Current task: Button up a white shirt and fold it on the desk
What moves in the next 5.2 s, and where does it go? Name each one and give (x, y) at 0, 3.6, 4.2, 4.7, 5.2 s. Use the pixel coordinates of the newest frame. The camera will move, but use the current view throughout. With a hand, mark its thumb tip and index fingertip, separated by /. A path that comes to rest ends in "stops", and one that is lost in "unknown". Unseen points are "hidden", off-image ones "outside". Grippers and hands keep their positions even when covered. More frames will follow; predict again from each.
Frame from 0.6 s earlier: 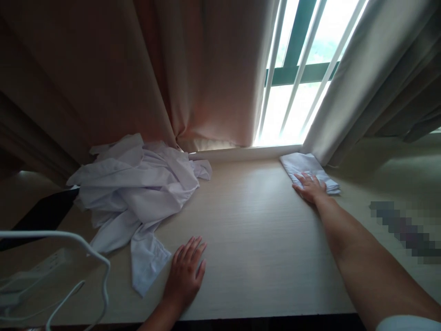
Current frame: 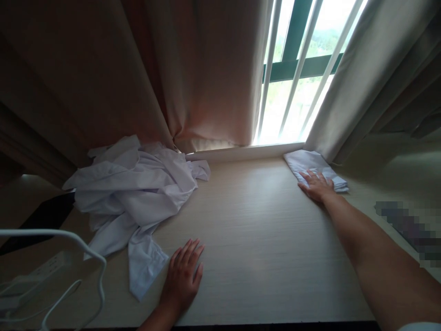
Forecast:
white button-up shirt: (136, 225) (197, 312) (190, 327) outside outside
left hand: (199, 264)/(205, 246) outside outside unknown
right hand: (300, 183)/(303, 173) outside/(266, 323) outside/(270, 313) unknown

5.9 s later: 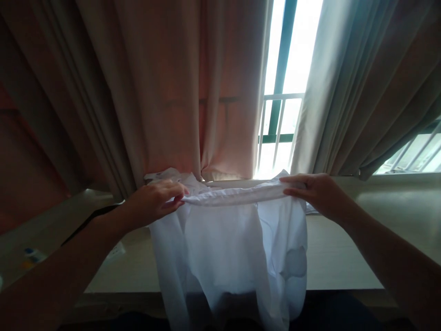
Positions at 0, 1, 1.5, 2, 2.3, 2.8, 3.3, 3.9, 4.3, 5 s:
white button-up shirt: (229, 250) (231, 257) (237, 238) (239, 248) (241, 259) (242, 263) (242, 266) stops
left hand: (183, 203)/(180, 202) (181, 210)/(175, 213) (182, 180)/(179, 184) unknown
right hand: (285, 191)/(282, 181) (292, 192)/(295, 197) (287, 173)/(289, 175) (260, 187)/(261, 190) (243, 228)/(244, 227) (243, 239)/(243, 228) (240, 241)/(239, 235) (244, 240)/(240, 237) (240, 244)/(237, 241) (239, 244)/(237, 242)

